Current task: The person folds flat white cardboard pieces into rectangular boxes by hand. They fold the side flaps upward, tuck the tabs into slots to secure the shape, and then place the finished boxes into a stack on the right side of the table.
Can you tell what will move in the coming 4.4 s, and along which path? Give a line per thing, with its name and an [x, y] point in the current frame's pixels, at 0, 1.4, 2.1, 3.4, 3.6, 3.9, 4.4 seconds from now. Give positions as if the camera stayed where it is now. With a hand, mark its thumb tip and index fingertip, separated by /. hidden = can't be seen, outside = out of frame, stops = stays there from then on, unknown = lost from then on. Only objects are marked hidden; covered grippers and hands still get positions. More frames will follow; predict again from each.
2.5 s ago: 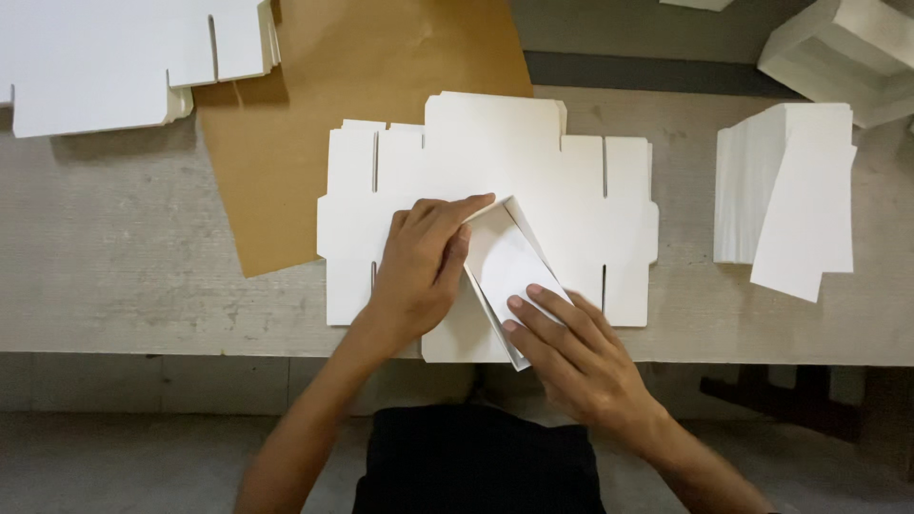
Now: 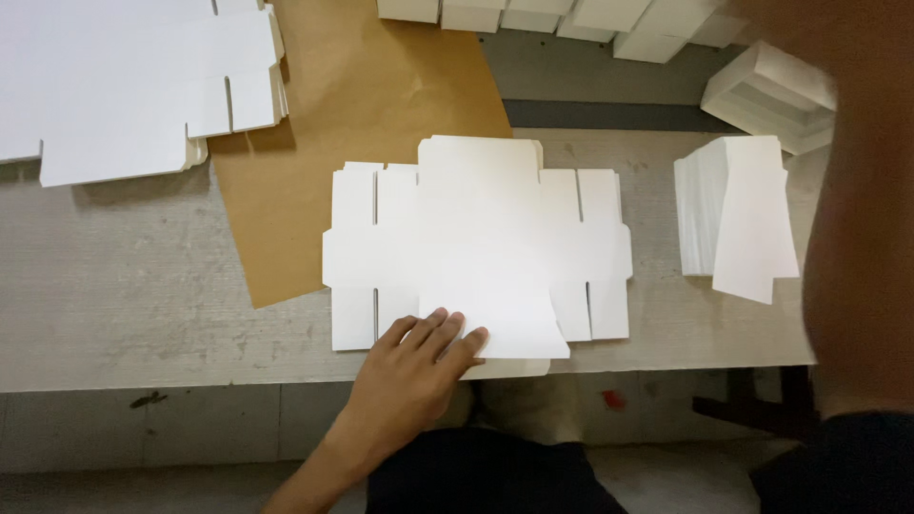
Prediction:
left hand: [473, 358]/[478, 335] [440, 293]/[419, 227] [444, 301]/[439, 281] [446, 339]/[427, 336] [455, 320]/[427, 285] [450, 317]/[447, 277] [444, 322]/[456, 278]
right hand: [668, 268]/[667, 74] [520, 282]/[545, 277] [457, 311]/[453, 249] [552, 333]/[540, 323] [517, 314]/[547, 278] [465, 341]/[489, 269] [533, 318]/[549, 245]

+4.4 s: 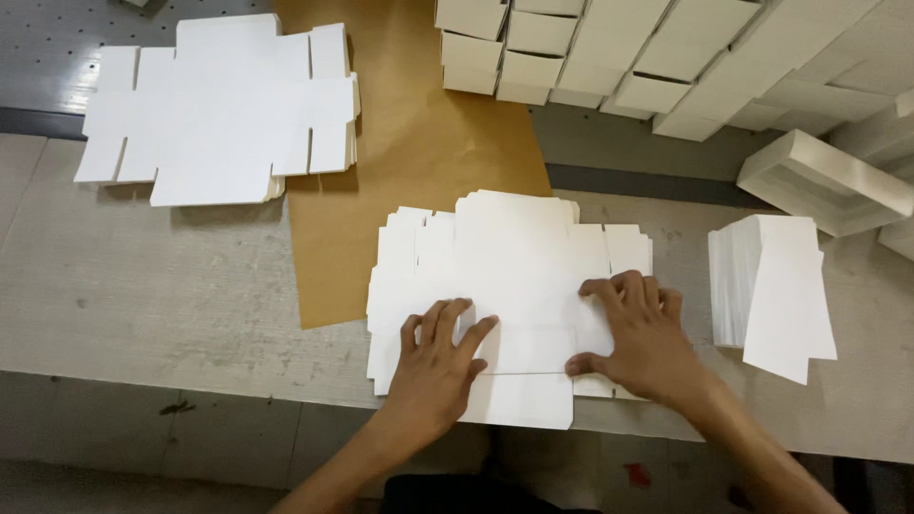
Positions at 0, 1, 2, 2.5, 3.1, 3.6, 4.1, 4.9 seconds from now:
white die-cut cardboard box blank: [514, 297] [514, 280] [514, 281] [517, 280] [511, 306] [504, 286] [503, 276] [514, 275]
left hand: [473, 363]/[488, 321] [487, 325]/[494, 315] [477, 349]/[492, 314] [475, 353]/[505, 349] [377, 306]/[431, 283] [463, 398]/[495, 331] [480, 348]/[475, 311] [486, 370]/[481, 371]
right hand: [559, 369]/[580, 300] [545, 331]/[539, 313] [531, 358]/[537, 312] [647, 356]/[632, 310] [624, 408]/[558, 367] [569, 384]/[543, 362] [503, 362]/[518, 271] [538, 367]/[547, 372]

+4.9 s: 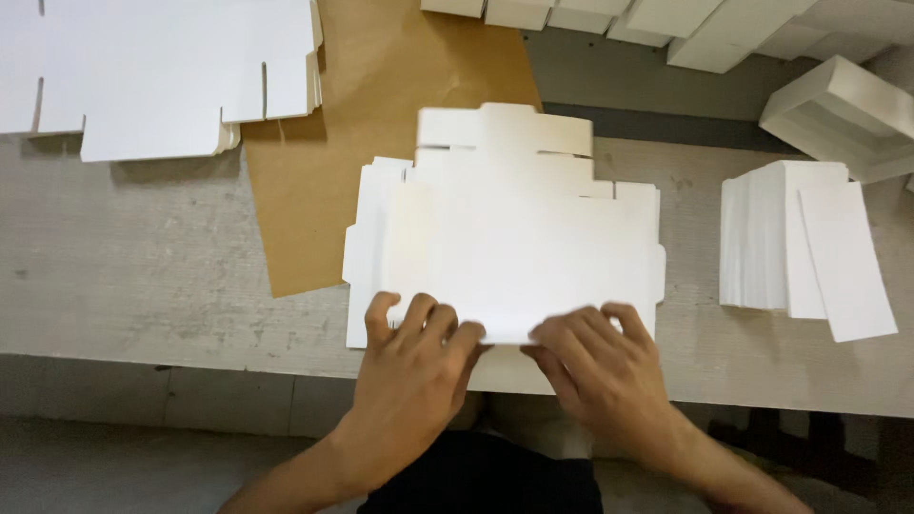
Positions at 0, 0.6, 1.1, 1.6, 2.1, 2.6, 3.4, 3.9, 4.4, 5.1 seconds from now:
white die-cut cardboard box blank: [504, 236] [501, 245] [500, 248] [492, 250] [494, 254] [496, 308] [489, 309] [489, 297] [487, 297] [497, 270]
left hand: [473, 341]/[468, 342] [473, 341]/[478, 291] [479, 337]/[484, 317] [471, 337]/[475, 332] [491, 378]/[478, 327] [407, 392]/[413, 407] [420, 383]/[452, 328] [425, 357]/[429, 339] [453, 315]/[440, 266] [454, 333]/[452, 319]
right hand: [530, 337]/[540, 342] [483, 368]/[493, 294] [517, 367]/[504, 313] [546, 365]/[503, 333] [537, 368]/[532, 330] [633, 313]/[627, 278] [522, 425]/[516, 374] [558, 341]/[548, 331] [483, 324]/[504, 281] [567, 335]/[556, 315]

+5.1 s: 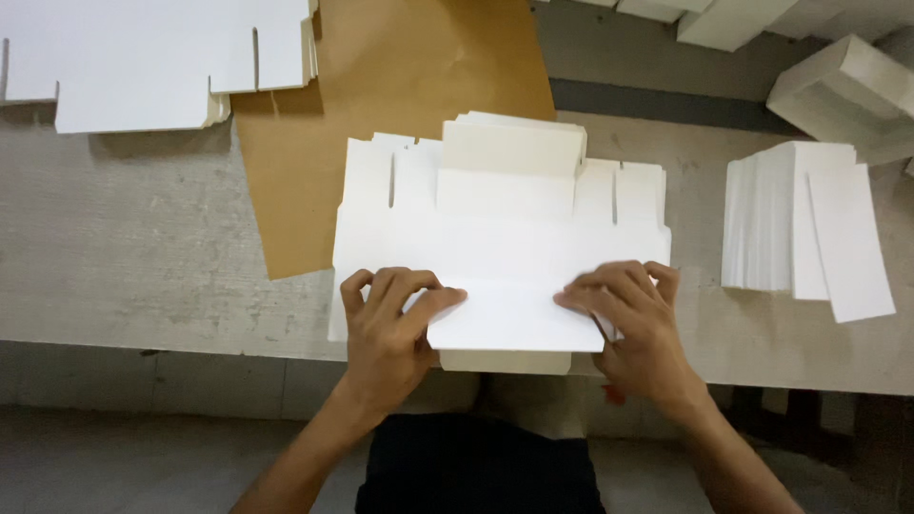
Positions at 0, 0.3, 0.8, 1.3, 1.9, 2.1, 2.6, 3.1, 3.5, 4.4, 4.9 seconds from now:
white die-cut cardboard box blank: [504, 250] [504, 252] [505, 250] [504, 251] [497, 254] [497, 255] [497, 254] [500, 249] [515, 275] [501, 225] [501, 224]
left hand: [461, 314]/[459, 300] [435, 338]/[450, 327] [477, 308]/[443, 261] [468, 312]/[472, 266] [477, 293]/[477, 287] [480, 300]/[481, 298] [466, 328]/[478, 293] [446, 328]/[488, 329] [386, 263]/[434, 257] [473, 304]/[470, 243] [484, 319]/[466, 231]
right hand: [574, 316]/[563, 295] [566, 338]/[553, 323] [541, 316]/[568, 265] [494, 334]/[511, 256] [527, 333]/[515, 283] [525, 334]/[515, 297] [513, 343]/[510, 294] [673, 318]/[647, 253] [616, 337]/[606, 321] [514, 289]/[539, 203] [527, 326]/[542, 202]

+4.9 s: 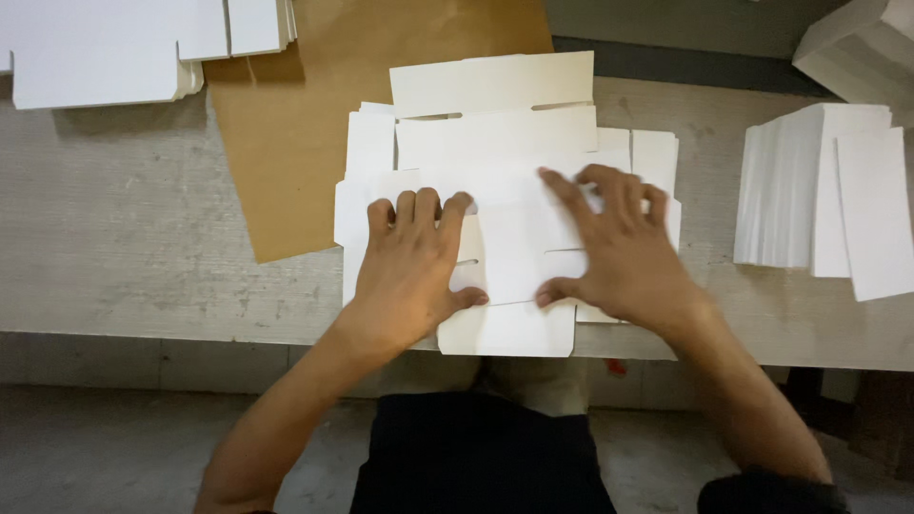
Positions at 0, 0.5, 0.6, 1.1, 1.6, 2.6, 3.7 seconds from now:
left hand: [483, 300]/[462, 208] [473, 341]/[466, 333] [476, 331]/[461, 322] [470, 308]/[473, 263] [479, 290]/[476, 286] [490, 328]/[490, 282] [466, 292]/[472, 315]
right hand: [527, 307]/[544, 176] [534, 325]/[541, 324] [519, 321]/[532, 314] [494, 330]/[503, 240] [515, 328]/[500, 284] [519, 336]/[529, 284] [562, 132]/[604, 54]

